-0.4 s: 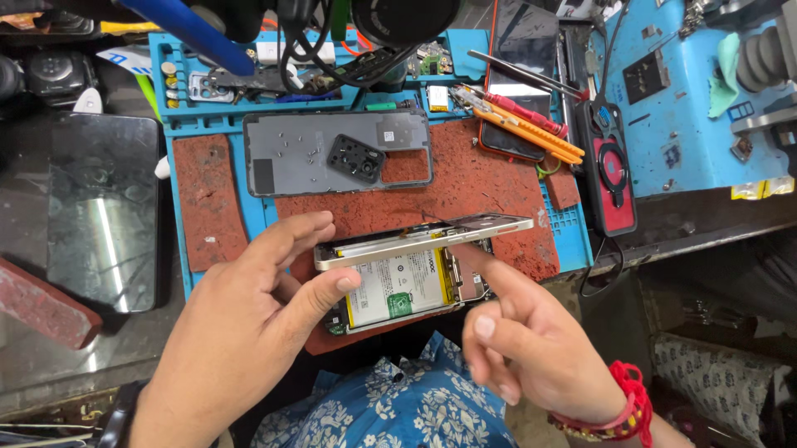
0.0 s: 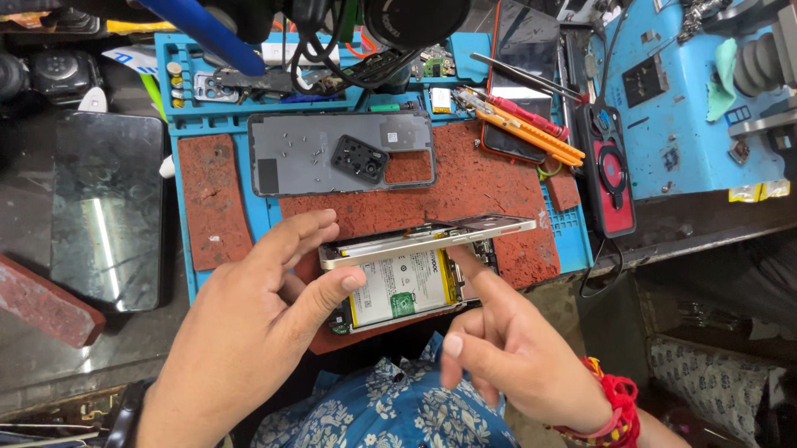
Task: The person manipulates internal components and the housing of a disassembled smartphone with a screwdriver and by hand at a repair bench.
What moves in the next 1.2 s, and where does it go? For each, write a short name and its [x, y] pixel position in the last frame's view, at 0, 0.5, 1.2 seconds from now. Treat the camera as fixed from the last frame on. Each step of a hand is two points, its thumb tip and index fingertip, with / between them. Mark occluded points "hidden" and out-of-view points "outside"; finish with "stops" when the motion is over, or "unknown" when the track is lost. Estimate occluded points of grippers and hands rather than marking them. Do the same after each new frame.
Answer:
right hand: [449, 341]/[449, 249] [439, 339]/[445, 243] [510, 297]/[498, 258]

